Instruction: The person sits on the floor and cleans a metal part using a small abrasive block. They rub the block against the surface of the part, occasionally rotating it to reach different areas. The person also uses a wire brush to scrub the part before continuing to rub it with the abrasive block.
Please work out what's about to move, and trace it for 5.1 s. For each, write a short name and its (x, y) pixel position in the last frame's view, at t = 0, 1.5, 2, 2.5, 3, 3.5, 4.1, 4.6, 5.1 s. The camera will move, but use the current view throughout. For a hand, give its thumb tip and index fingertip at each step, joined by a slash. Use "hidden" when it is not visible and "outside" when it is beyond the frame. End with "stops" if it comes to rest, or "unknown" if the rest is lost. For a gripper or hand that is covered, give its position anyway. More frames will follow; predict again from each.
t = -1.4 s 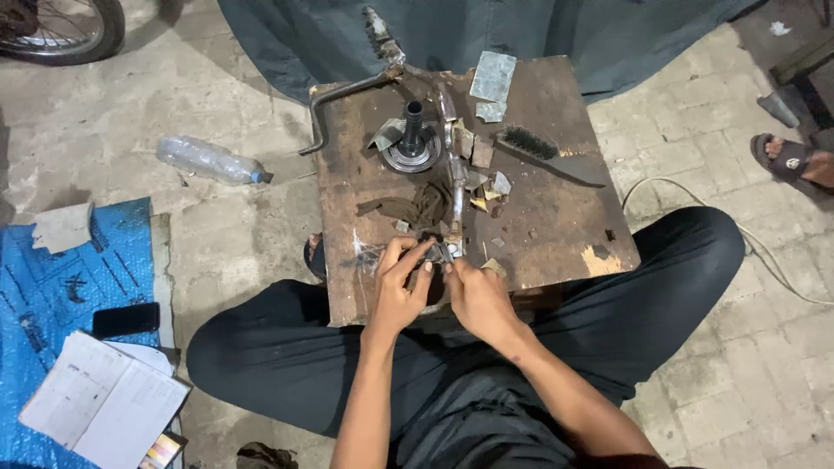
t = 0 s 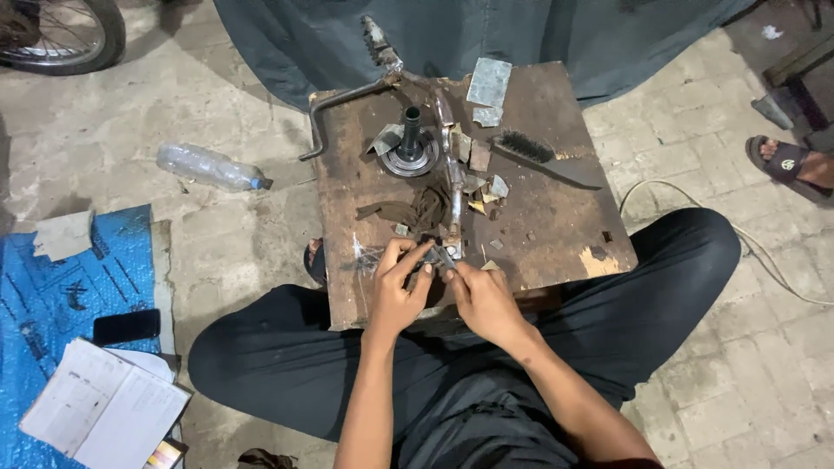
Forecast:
flat steel scraper blade: (444, 257) (453, 260) (459, 258) (459, 256) (457, 254) (458, 259) (473, 252) (464, 259) (466, 260)
right hand: (449, 277)/(455, 294) (461, 281)/(460, 285) (462, 279)/(464, 289) (460, 275)/(465, 291) (461, 271)/(460, 292) (466, 275)/(465, 298) (478, 262)/(477, 288) (470, 265)/(470, 272) (472, 267)/(471, 273)

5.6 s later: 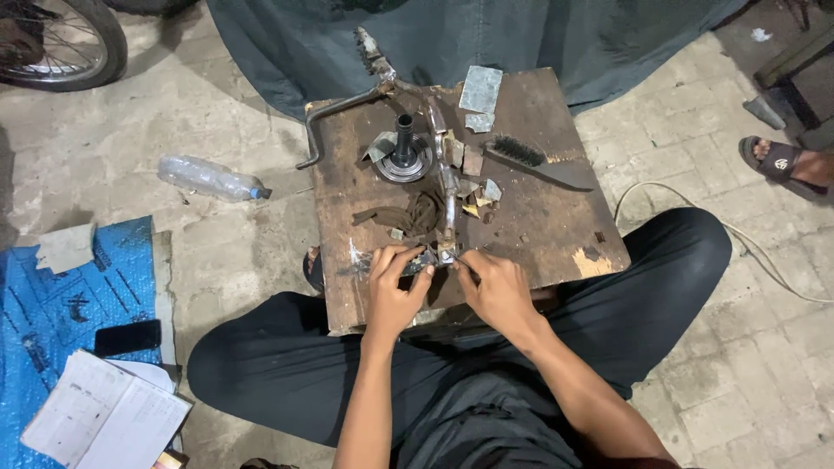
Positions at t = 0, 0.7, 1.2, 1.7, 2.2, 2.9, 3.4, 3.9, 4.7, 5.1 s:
flat steel scraper blade: (459, 263) (458, 262) (469, 263) (458, 265) (454, 268) (452, 261) (452, 266) (460, 259) (469, 239) (460, 220)
left hand: (429, 263)/(426, 251) (429, 262)/(426, 250) (428, 262)/(425, 249) (428, 260)/(425, 247) (428, 260)/(425, 248) (429, 261)/(426, 248) (429, 261)/(425, 249) (437, 260)/(421, 251) (442, 274)/(429, 272) (432, 253)/(426, 243)
right hand: (463, 265)/(464, 271) (463, 265)/(467, 275) (475, 268)/(473, 280) (454, 274)/(456, 276) (448, 276)/(451, 279) (447, 271)/(452, 274) (461, 273)/(457, 285) (468, 268)/(461, 286) (440, 247)/(467, 249) (434, 249)/(460, 244)

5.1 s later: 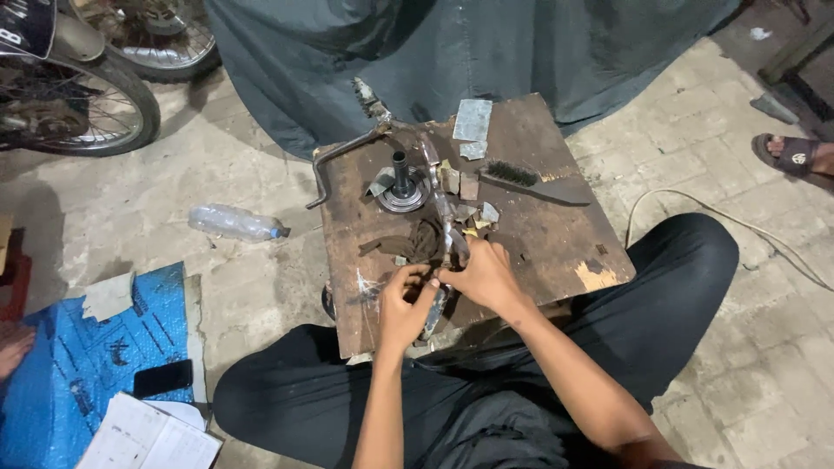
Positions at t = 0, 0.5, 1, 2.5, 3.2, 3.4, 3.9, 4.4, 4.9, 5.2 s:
metal footrest bar with pegs and lever: (439, 193) (439, 193) (439, 192) (419, 200) stops
flat steel scraper blade: (460, 245) (461, 239) (488, 238) (495, 265) stops
left hand: (435, 280)/(430, 270) (456, 276)/(449, 257) (462, 282)/(447, 261) (386, 312)/(380, 287) (384, 309)/(382, 285) stops
right hand: (438, 275)/(463, 268) (435, 267)/(457, 263) (478, 242)/(496, 241) (502, 267)/(512, 258) (488, 249)/(492, 243) (502, 232)/(505, 225) (471, 214)/(471, 201) (493, 211)/(492, 204) (483, 230)/(480, 224) (471, 232)/(469, 224)

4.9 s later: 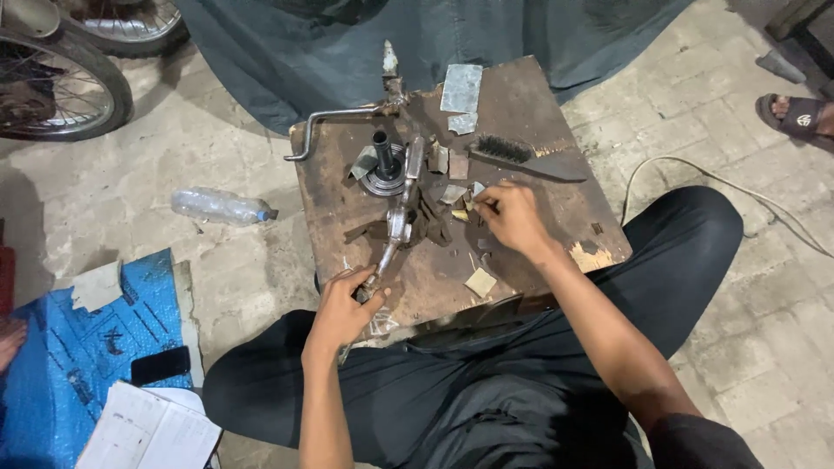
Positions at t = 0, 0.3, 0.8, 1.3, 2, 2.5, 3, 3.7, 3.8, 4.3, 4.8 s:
small folded sandpaper piece: (470, 203) (464, 201) (479, 206) (451, 210) (460, 203) (411, 226) (424, 189) (432, 146) (430, 149) (443, 149) (432, 159)
left hand: (381, 293)/(375, 268) (382, 292)/(375, 267) (383, 293)/(377, 268) (384, 294)/(380, 272) (381, 299)/(374, 274) (380, 295)/(375, 274) (416, 203)/(402, 185) (416, 215)/(410, 189) stops
right hand: (481, 210)/(477, 204) (468, 212)/(466, 204) (491, 216)/(488, 208) (453, 217)/(451, 212) (458, 206)/(456, 198) (419, 235)/(420, 230) (425, 189)/(425, 184) (433, 147)/(436, 143) (433, 149)/(435, 144) (444, 142)/(447, 141) (437, 158)/(431, 154)

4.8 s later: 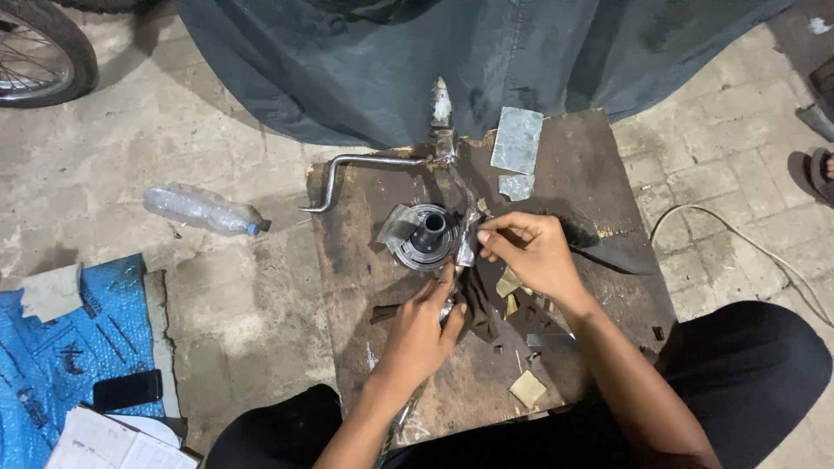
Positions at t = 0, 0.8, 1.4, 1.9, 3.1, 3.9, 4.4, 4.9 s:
small folded sandpaper piece: (480, 233) (473, 221) (474, 210) (472, 233) (475, 228) (475, 234) (471, 233) (479, 229)
right hand: (487, 235)/(478, 228) (479, 226)/(472, 223) (481, 217)/(480, 214) (477, 240)/(478, 238) (479, 234)/(483, 238) (481, 242)/(484, 246) (474, 236)/(477, 239) (486, 238)/(487, 227)

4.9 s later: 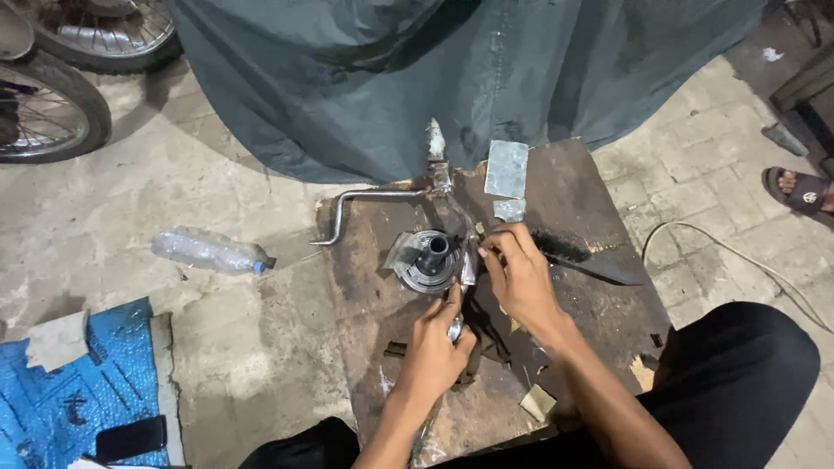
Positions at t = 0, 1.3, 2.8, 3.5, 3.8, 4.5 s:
small folded sandpaper piece: (480, 248) (475, 254) (473, 264) (477, 242) (474, 256) (481, 251)
right hand: (486, 256)/(486, 246) (479, 259)/(478, 256) (482, 269)/(478, 267) (480, 250)/(478, 252) (478, 264)/(477, 263) (483, 254)/(487, 260)

